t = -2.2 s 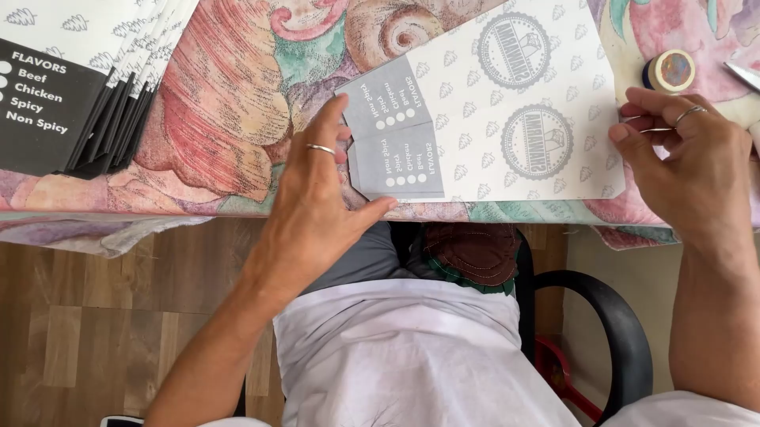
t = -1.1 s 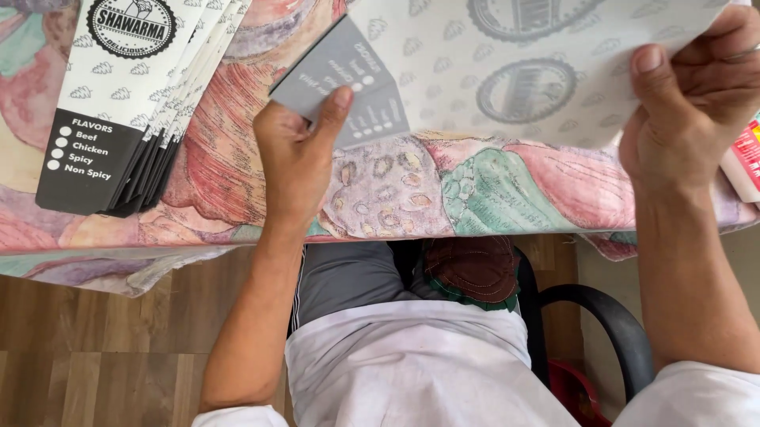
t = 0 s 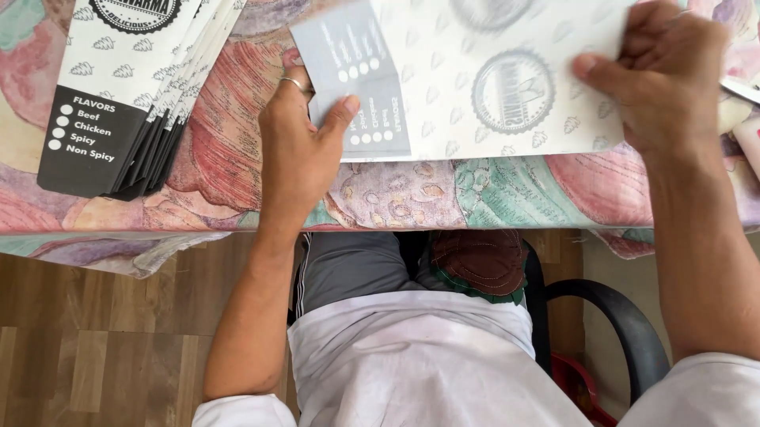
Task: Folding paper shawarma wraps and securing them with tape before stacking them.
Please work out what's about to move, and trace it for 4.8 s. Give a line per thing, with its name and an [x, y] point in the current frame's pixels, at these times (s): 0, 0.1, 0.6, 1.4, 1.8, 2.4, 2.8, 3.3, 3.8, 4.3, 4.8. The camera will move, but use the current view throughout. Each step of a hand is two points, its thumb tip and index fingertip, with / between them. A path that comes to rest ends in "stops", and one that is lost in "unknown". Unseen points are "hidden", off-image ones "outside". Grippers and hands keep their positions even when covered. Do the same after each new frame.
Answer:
stack of unfolded shawarma wrapper sheets: [463, 71] [463, 88] [463, 94] [454, 101] stops
printed paper shawarma wrapper: hidden hidden [463, 94] [455, 101] [454, 102] [455, 99] [454, 99] [454, 98] [450, 98] [445, 96] [441, 92]
left hand: [354, 100]/[331, 93] [347, 109]/[261, 45] [408, 167]/[407, 162] [405, 163]/[406, 163] [403, 160]/[406, 162] [410, 160]/[403, 166] [409, 159]/[401, 166] [394, 148]/[403, 167] [395, 147]/[398, 162] [347, 154]/[344, 165] [354, 158]/[345, 161]
right hand: [563, 61]/[595, 29] [549, 85]/[568, 64] [549, 90]/[569, 65] [461, 163]/[464, 156] [462, 163]/[462, 157] [466, 151]/[462, 151] [464, 148]/[464, 148] [456, 146]/[464, 147] [417, 152]/[422, 156] [415, 152]/[420, 156] [419, 150]/[413, 157]

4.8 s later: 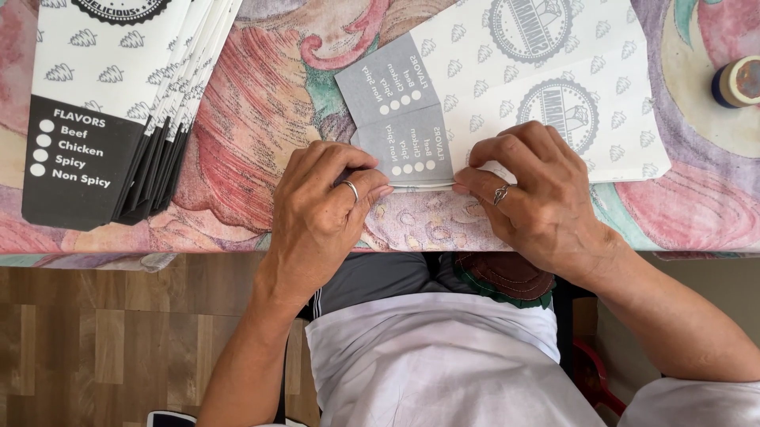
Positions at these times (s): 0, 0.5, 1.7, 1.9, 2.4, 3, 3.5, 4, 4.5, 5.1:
printed paper shawarma wrapper: [501, 101] [505, 91] [498, 90] [504, 87] [512, 93] [514, 99] stops
left hand: [390, 177]/[381, 183] [387, 163]/[373, 177] [420, 186]/[418, 163] [410, 179]/[412, 160] [450, 223]/[464, 168] [486, 231]/[512, 163] [508, 235]/[543, 166] [523, 282]/[557, 165] [525, 284]/[569, 167] [523, 278]/[570, 165]
right hand: [467, 169]/[461, 177] [455, 162]/[467, 164] [452, 158]/[467, 160] [454, 157]/[478, 156] [512, 163]/[517, 159] [549, 167]/[563, 161] [550, 159]/[569, 158] [600, 161]/[613, 165] [610, 165]/[625, 159] [635, 162]/[666, 144]

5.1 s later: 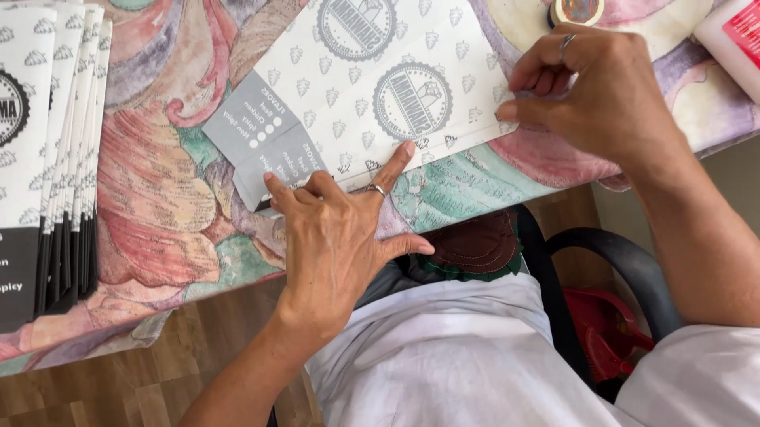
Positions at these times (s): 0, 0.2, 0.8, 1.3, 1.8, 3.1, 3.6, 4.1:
small round dark jar with cream rim: [576, 9] [576, 9] [458, 134] [516, 114] [467, 129] [350, 177] [291, 192] [261, 194]
printed paper shawarma wrapper: [360, 95] [360, 101] [360, 100] [358, 98] [355, 100] [322, 113] [316, 122] [330, 111]
left hand: [435, 254]/[416, 141] [434, 256]/[416, 143] [437, 254]/[416, 140] [436, 256]/[412, 139] [433, 255]/[411, 142] [405, 244]/[287, 186] [312, 197]/[290, 195] [271, 204]/[256, 193]
right hand: [498, 114]/[516, 90] [547, 64]/[540, 46] [451, 160]/[451, 143] [511, 131]/[518, 125] [477, 147]/[475, 155] [355, 211]/[329, 166] [356, 190]/[346, 179] [373, 179]/[357, 177]

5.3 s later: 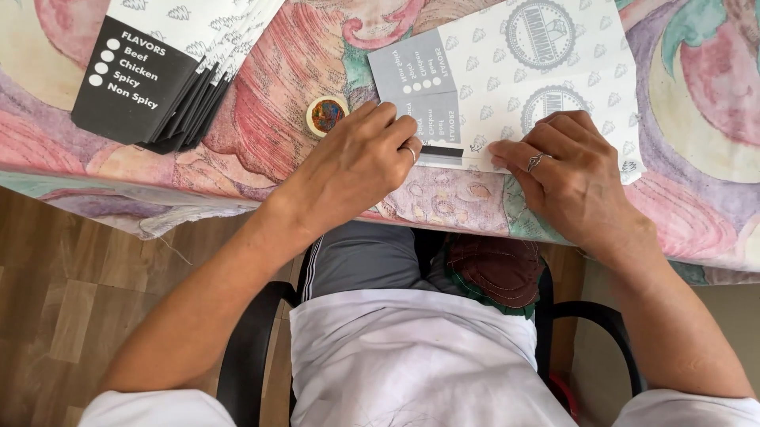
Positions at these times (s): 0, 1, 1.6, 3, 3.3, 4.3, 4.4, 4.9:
printed paper shawarma wrapper: [508, 89] [512, 71] [509, 70] [513, 80] [506, 89] [514, 96] stops
left hand: [394, 139]/[388, 157] [447, 156]/[443, 128] [470, 166]/[442, 121] [475, 166]/[444, 137] [473, 164]/[438, 141] [414, 103]/[403, 142] [420, 102]/[400, 147] [407, 102]/[408, 126]
right hand: [498, 148]/[496, 149] [482, 119]/[494, 140] outside [481, 110]/[475, 112] [466, 117]/[466, 121] [505, 137]/[503, 137] [539, 146]/[538, 144] [567, 154]/[571, 158]

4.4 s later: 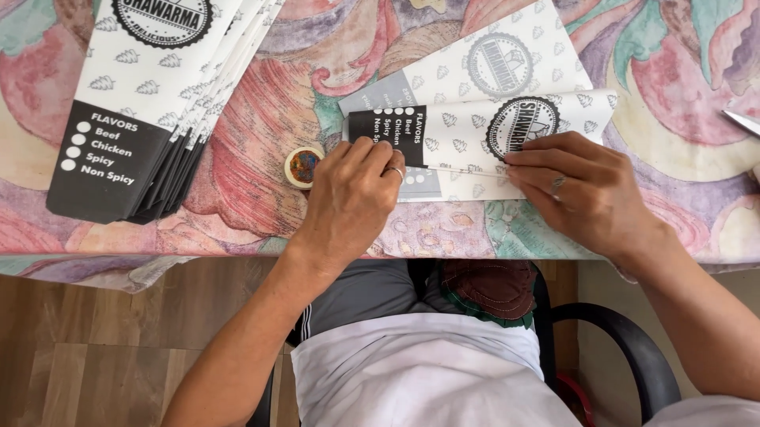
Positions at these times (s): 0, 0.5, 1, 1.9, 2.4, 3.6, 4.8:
small round dark jar with cream rim: [304, 167] [304, 167] [304, 167] [304, 167] [304, 167] [397, 124] [588, 98]
left hand: [392, 146]/[378, 190] [379, 147]/[383, 171] [414, 156]/[403, 184] [429, 161]/[433, 170] [438, 182]/[455, 170] [484, 264]/[471, 187] [496, 270]/[474, 170]
right hand: [511, 176]/[509, 174] [538, 179]/[543, 183] [538, 183]/[543, 179] [571, 186]/[568, 179] [580, 186]/[562, 181] [401, 144]/[387, 120] [589, 121]/[590, 99]

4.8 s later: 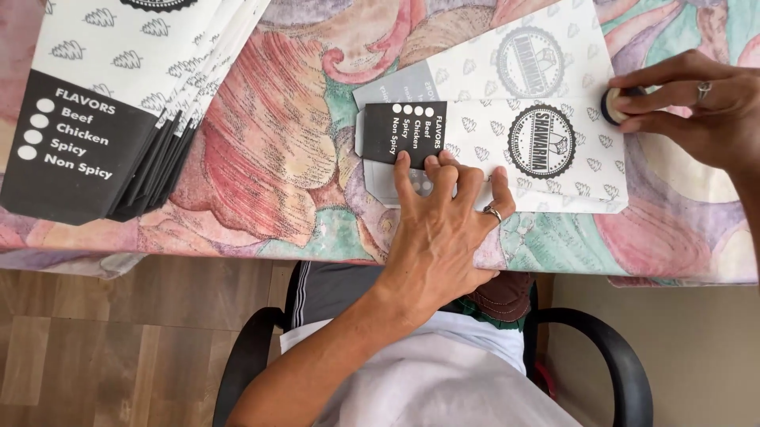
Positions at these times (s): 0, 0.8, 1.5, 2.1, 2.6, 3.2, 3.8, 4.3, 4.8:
small round dark jar with cream rim: [620, 104] [647, 108] [698, 159] [698, 160] [712, 167] stops
printed paper shawarma wrapper: [495, 138] [516, 145] [523, 157] [135, 32] [159, 45] [128, 73] stops
left hand: [506, 276]/[497, 174] [532, 260]/[498, 171] [457, 159]/[510, 161] [186, 78]/[88, 44] [222, 130]/[112, 44] [426, 218]/[433, 184] [436, 188]/[420, 196] [435, 212]/[427, 195] [429, 209]/[423, 189]
right hand: [617, 128]/[623, 105] [642, 122]/[654, 110] [680, 166]/[703, 155] [678, 169]/[703, 142] [555, 220]/[556, 207] [563, 204]/[564, 200] [575, 189]/[575, 193] [538, 196]/[542, 194] [528, 214]/[541, 198]

